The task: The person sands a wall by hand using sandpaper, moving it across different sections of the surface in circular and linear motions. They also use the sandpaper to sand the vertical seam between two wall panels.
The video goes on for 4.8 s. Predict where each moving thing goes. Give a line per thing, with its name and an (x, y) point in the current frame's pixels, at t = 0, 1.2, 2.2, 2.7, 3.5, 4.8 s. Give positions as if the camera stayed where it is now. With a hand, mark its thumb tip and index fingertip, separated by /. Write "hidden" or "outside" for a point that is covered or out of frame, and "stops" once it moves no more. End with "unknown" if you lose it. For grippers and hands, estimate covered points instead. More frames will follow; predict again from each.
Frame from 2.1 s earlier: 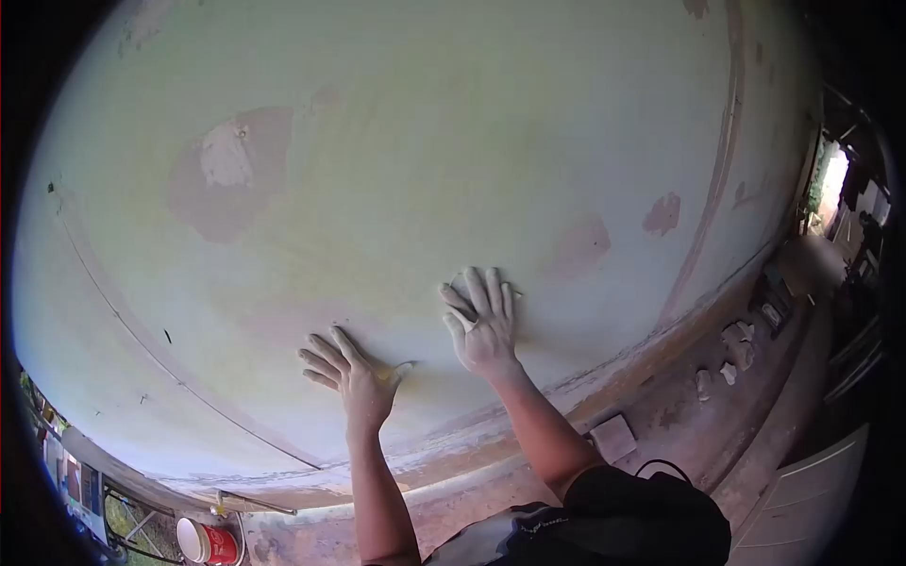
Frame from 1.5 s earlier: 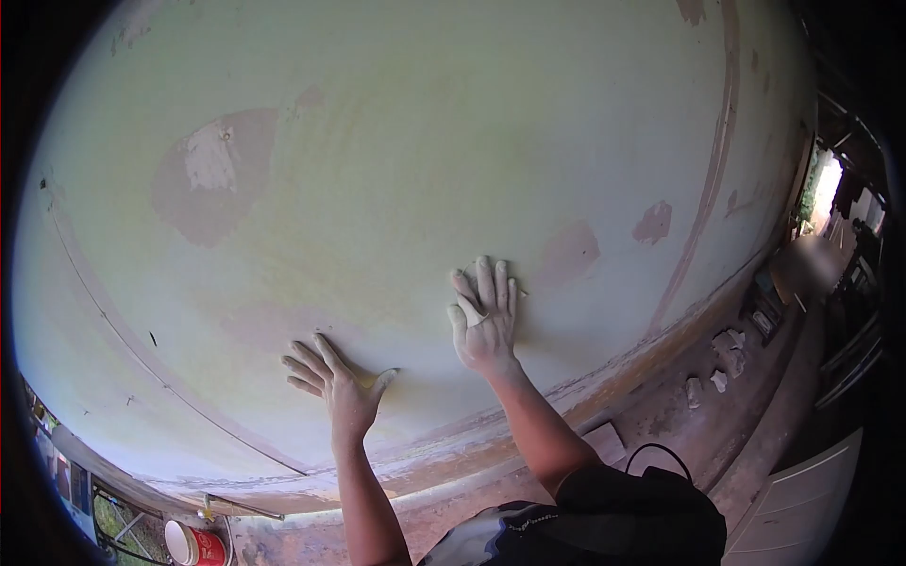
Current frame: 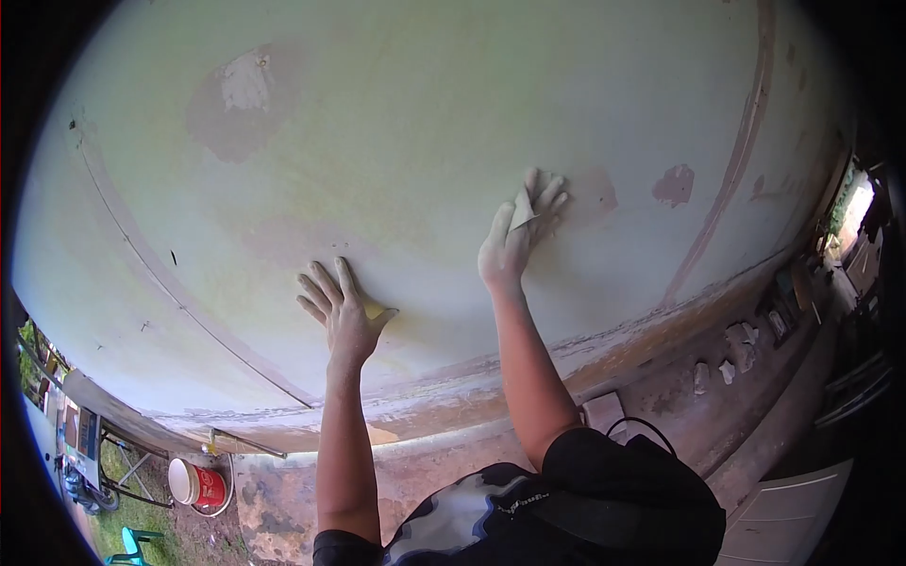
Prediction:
folded sandpaper sheet: (529, 207) (543, 290) (518, 285) (432, 279) (517, 287) (520, 277)
left hand: (390, 313)/(330, 263) (520, 318)/(522, 330) (288, 297)/(273, 270) (322, 296)/(297, 258) (317, 307)/(295, 262) (338, 306)/(325, 263)
right hand: (506, 203)/(531, 172) (525, 328)/(533, 302) (495, 279)/(525, 282) (415, 273)/(444, 244) (498, 277)/(528, 260) (511, 260)/(543, 262)

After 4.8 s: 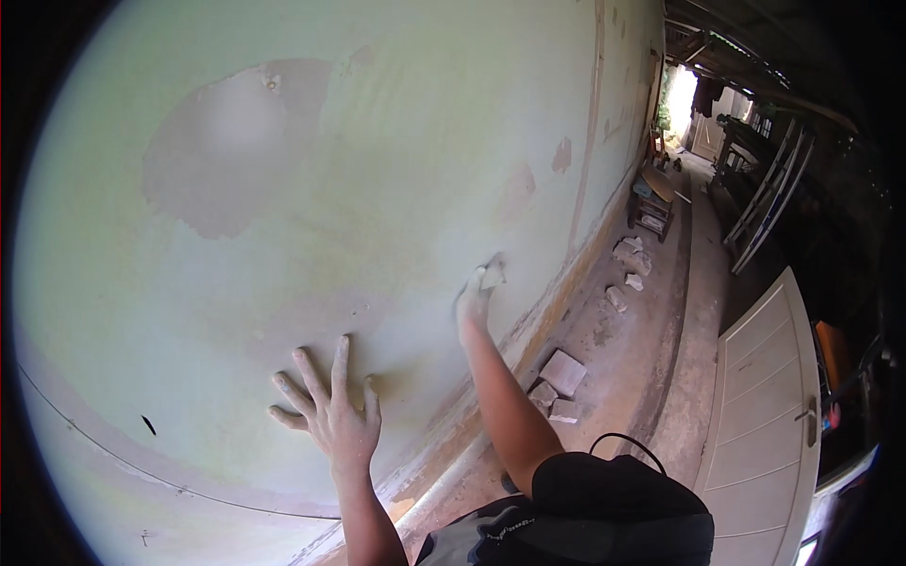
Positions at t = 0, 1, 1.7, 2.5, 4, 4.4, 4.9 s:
folded sandpaper sheet: (491, 276) (506, 264) (480, 274) (523, 268) (474, 251) (515, 269) (449, 301)
left hand: (362, 383)/(337, 342) (419, 325)/(378, 291) (358, 332)/(280, 329) (376, 346)/(327, 313) (346, 385)/(303, 346) (318, 406)/(255, 375) (328, 421)/(287, 382)
right hand: (483, 264)/(498, 257) (494, 262)/(504, 243) (463, 278)/(470, 246) (517, 263)/(523, 255) (457, 251)/(477, 226) (505, 258)/(514, 248) (428, 301)/(451, 269)

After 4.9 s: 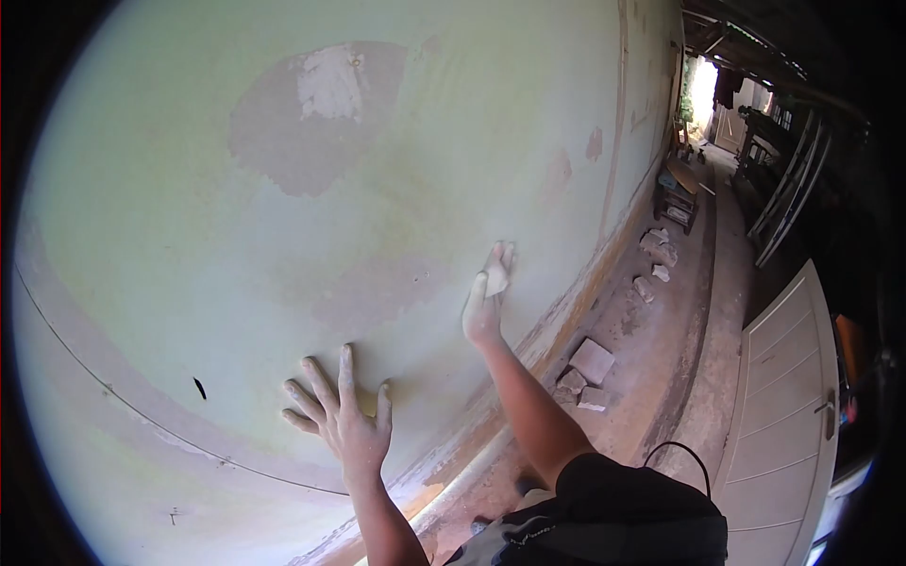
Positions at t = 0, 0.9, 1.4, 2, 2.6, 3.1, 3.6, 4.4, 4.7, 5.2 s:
folded sandpaper sheet: (497, 276) (474, 260) (527, 263) (473, 285) (480, 293) (455, 303) (429, 321) (474, 298) (414, 334) (374, 359)
left hand: (381, 389)/(343, 349) (356, 405)/(295, 370) (369, 401)/(292, 366) unknown
right hand: (478, 275)/(498, 246) (446, 256)/(475, 225) (508, 260)/(524, 242) (452, 287)/(464, 253) (464, 299)/(468, 271) (441, 307)/(447, 277) (417, 334)/(419, 303) (458, 301)/(463, 277) (399, 342)/(400, 314) (362, 375)/(357, 347)

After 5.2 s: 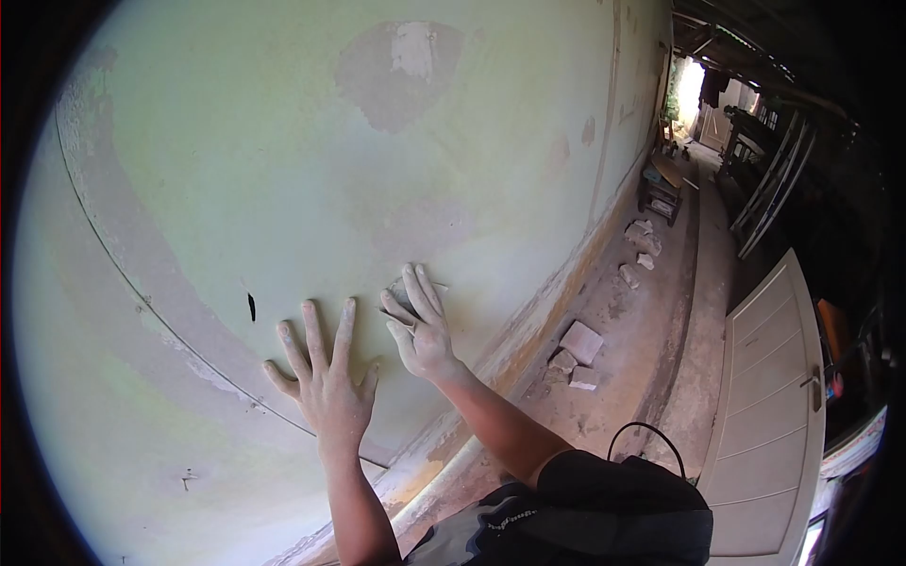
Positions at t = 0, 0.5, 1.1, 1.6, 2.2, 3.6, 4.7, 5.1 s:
folded sandpaper sheet: (409, 299) (466, 262) (523, 249) (463, 269) (417, 300) (422, 314) (446, 298) (443, 300)
left hand: (369, 372)/(347, 305) (368, 370)/(343, 308) (378, 355)/(339, 304) (323, 386)/(303, 337) (296, 373)/(276, 337) (322, 367)/(309, 330) (345, 372)/(314, 342) (363, 377)/(311, 345)
right hand: (397, 314)/(393, 288) (446, 267)/(455, 242) (523, 240)/(530, 229) (446, 256)/(474, 241) (396, 303)/(414, 261) (405, 313)/(420, 276) (428, 292)/(455, 268) (422, 302)/(434, 266)

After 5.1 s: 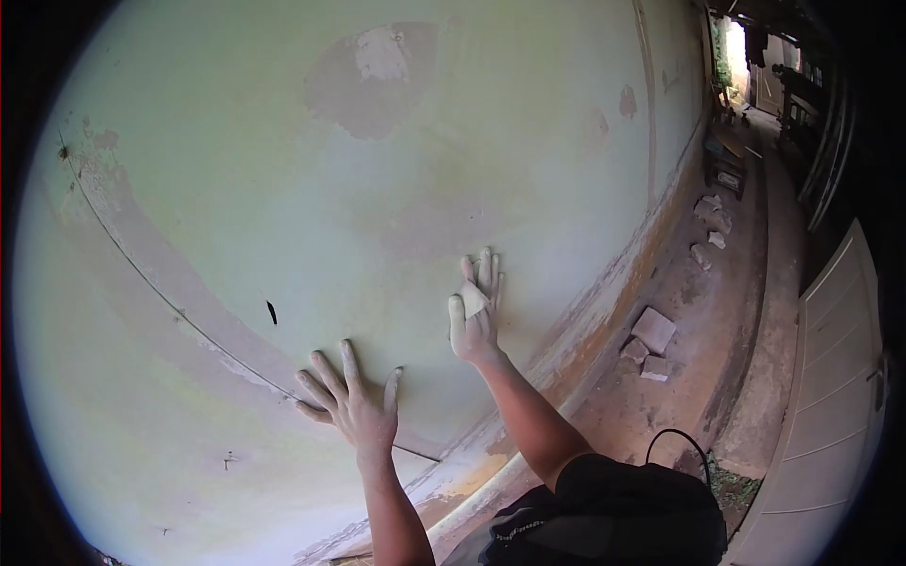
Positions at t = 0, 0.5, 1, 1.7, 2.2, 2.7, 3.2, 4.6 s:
folded sandpaper sheet: (476, 294) (461, 270) (546, 244) (560, 250) (549, 250) (487, 279) (484, 261) (379, 385)
left hand: (395, 373)/(342, 343) (448, 346)/(387, 297) (440, 344)/(393, 292) (445, 348)/(409, 291) (443, 343)/(403, 301) (441, 346)/(398, 306) (428, 367)/(386, 325) (330, 433)/(286, 409)
right hand: (452, 297)/(465, 260) (447, 283)/(461, 240) (532, 242)/(548, 222) (551, 240)/(567, 231) (535, 243)/(549, 223) (464, 291)/(474, 253) (462, 260)/(497, 226) (356, 387)/(385, 349)

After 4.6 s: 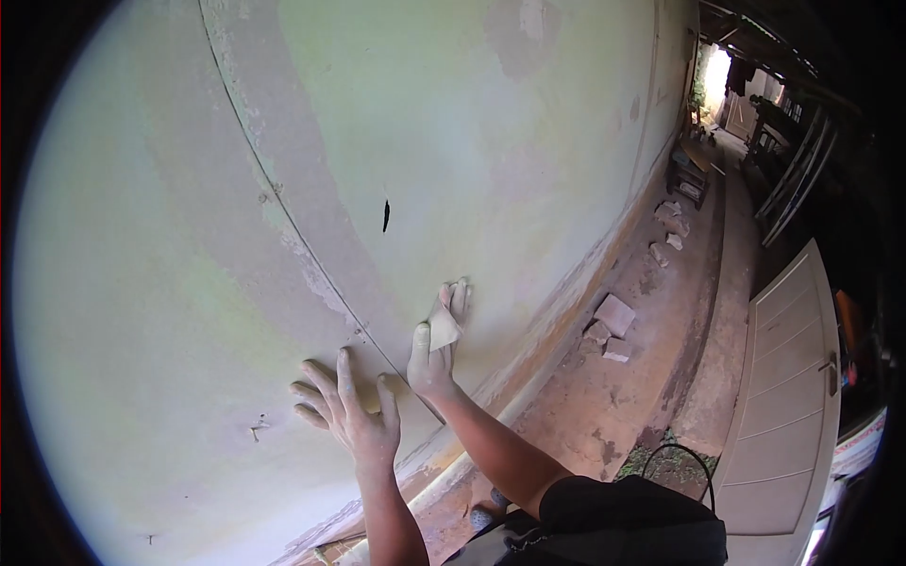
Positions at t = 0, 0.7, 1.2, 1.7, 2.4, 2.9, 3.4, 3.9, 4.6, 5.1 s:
folded sandpaper sheet: (444, 323) (435, 338) (451, 326) (438, 337) (478, 328) (452, 327) (437, 298) (414, 255) (479, 40) (522, 51)
left hand: (379, 382)/(337, 353) (376, 380)/(357, 336) (385, 383)/(376, 340) (388, 384)/(379, 343) (391, 387)/(382, 345) (377, 392)/(363, 351) (304, 311)/(274, 254) (294, 314)/(275, 255) (270, 240)/(266, 154) (277, 239)/(273, 156)
right hand: (420, 325)/(450, 285) (415, 340)/(429, 302) (445, 328)/(465, 301) (429, 344)/(433, 317) (471, 332)/(475, 310) (441, 338)/(444, 314) (416, 318)/(409, 288) (397, 283)/(390, 239) (431, 50)/(479, 13) (492, 52)/(518, 19)

